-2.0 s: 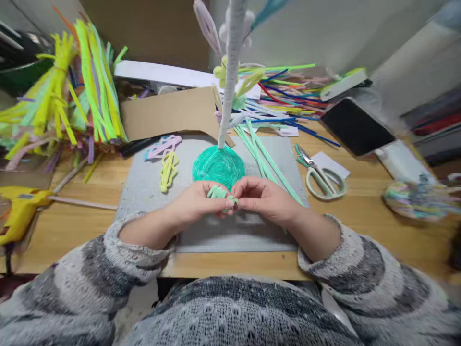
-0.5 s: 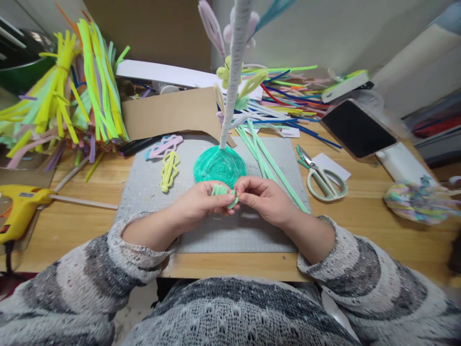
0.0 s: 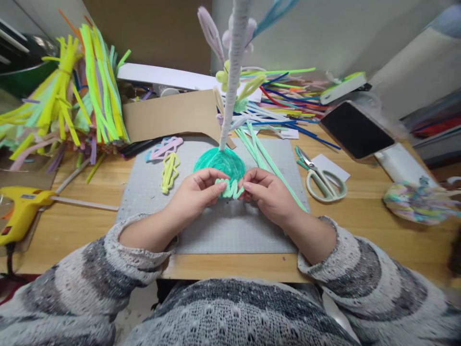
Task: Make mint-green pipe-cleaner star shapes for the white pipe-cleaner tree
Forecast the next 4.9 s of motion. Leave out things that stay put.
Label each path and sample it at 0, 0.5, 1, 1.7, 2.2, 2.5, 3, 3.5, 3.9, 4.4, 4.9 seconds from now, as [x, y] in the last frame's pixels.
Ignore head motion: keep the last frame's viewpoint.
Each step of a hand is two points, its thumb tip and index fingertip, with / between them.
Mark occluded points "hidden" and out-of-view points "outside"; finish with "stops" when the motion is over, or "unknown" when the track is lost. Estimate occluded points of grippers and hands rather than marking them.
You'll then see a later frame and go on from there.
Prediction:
mint-green folded pipe-cleaner star: [230, 189] [229, 185] [226, 195] [226, 198] [229, 189] [229, 191] [230, 188] [232, 187] [232, 184] stops
left hand: [232, 184]/[228, 181] [231, 186]/[219, 180] [233, 187]/[224, 190] [233, 191]/[224, 192] [228, 183]/[224, 183] [230, 185]/[224, 184] [227, 186]/[223, 183] [224, 190]/[225, 186] [234, 189]/[226, 183] [230, 186]/[222, 182] [232, 188]/[222, 186]
right hand: [241, 182]/[245, 185] [236, 184]/[235, 193] [235, 186]/[237, 198] [235, 193]/[240, 202] [239, 181]/[240, 192] [229, 196]/[233, 199] [236, 186]/[233, 197] [234, 189]/[233, 196] [236, 185]/[238, 192] [232, 192]/[232, 196] [230, 190]/[230, 200]

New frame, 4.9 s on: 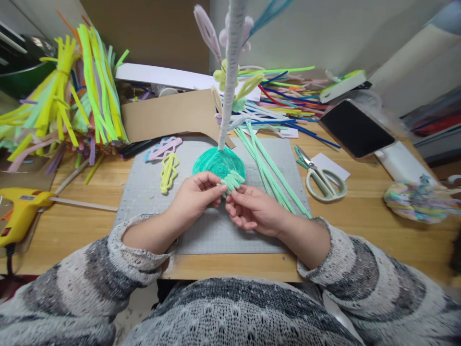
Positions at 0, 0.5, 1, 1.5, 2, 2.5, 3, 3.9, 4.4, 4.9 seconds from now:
mint-green folded pipe-cleaner star: [232, 182] [233, 180] [233, 181] [237, 193] [236, 192] [236, 191] [237, 191] [237, 192] [234, 190] [237, 195]
left hand: [232, 188]/[222, 186] [233, 189]/[226, 181] [233, 188]/[223, 186] [233, 195]/[230, 194] [237, 205]/[233, 199] [235, 203]/[231, 200] [236, 204]/[233, 204] [235, 205]/[233, 203] [233, 201]/[230, 203] [235, 201]/[230, 192]
right hand: [229, 190]/[230, 200] [232, 189]/[235, 195] [231, 190]/[233, 199] [229, 191]/[234, 198] [233, 188]/[237, 197] [233, 187]/[238, 196] [231, 189]/[236, 199] [232, 188]/[236, 196] stops

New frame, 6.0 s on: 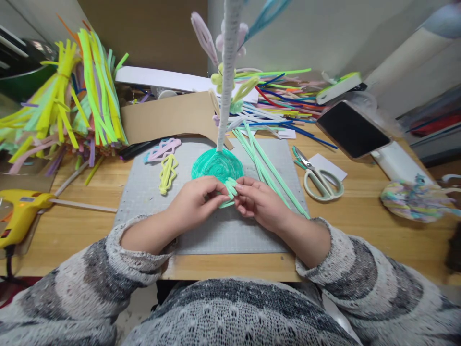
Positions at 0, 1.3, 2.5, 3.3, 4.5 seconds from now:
mint-green folded pipe-cleaner star: [230, 192] [229, 190] [229, 195] [229, 196] [228, 204]
left hand: [226, 197]/[225, 199] [226, 188]/[221, 185] [227, 196]/[227, 197] [225, 190]/[225, 186] [227, 199]/[227, 201]
right hand: [234, 185]/[236, 190] [230, 191]/[236, 197] [228, 193]/[233, 200] [230, 194]/[236, 202] [227, 201]/[234, 208]

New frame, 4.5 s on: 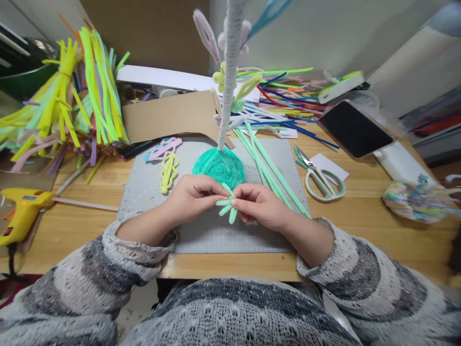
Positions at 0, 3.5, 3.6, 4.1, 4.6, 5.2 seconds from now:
mint-green folded pipe-cleaner star: [229, 203] [219, 211] [222, 213] [239, 212] [237, 216] [238, 217]
yellow hot glue gun: [26, 205] outside outside [161, 302] [173, 282] [184, 264]
left hand: [228, 199]/[228, 200] outside [29, 234]/[37, 229] [158, 263]/[190, 247] unknown
right hand: [229, 201]/[235, 207] [225, 215]/[220, 214] [227, 215]/[227, 217] [243, 217]/[242, 210] [242, 218]/[244, 213] [242, 221]/[245, 216]

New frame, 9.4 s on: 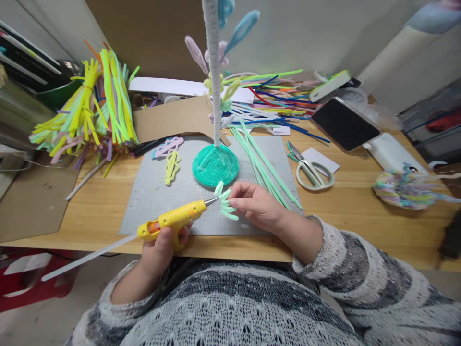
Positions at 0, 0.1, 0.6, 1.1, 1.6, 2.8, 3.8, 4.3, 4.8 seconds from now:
yellow hot glue gun: [173, 220] [173, 220] [172, 219] [171, 218] [177, 223] [178, 223] [172, 219] [85, 195] [43, 202]
left hand: [163, 229]/[182, 232] [163, 229]/[181, 232] [162, 228]/[182, 225] [162, 226]/[183, 226] [165, 231]/[184, 233] [168, 231]/[188, 234] [163, 226]/[181, 227] [107, 200]/[100, 204] [79, 199]/[51, 207]
right hand: [228, 203]/[232, 201] [228, 203]/[232, 200] [229, 202]/[233, 200] [228, 202]/[232, 200] [232, 195]/[235, 195] [234, 194]/[236, 195] [231, 198]/[234, 197] [228, 195]/[229, 192] [227, 197]/[227, 193]

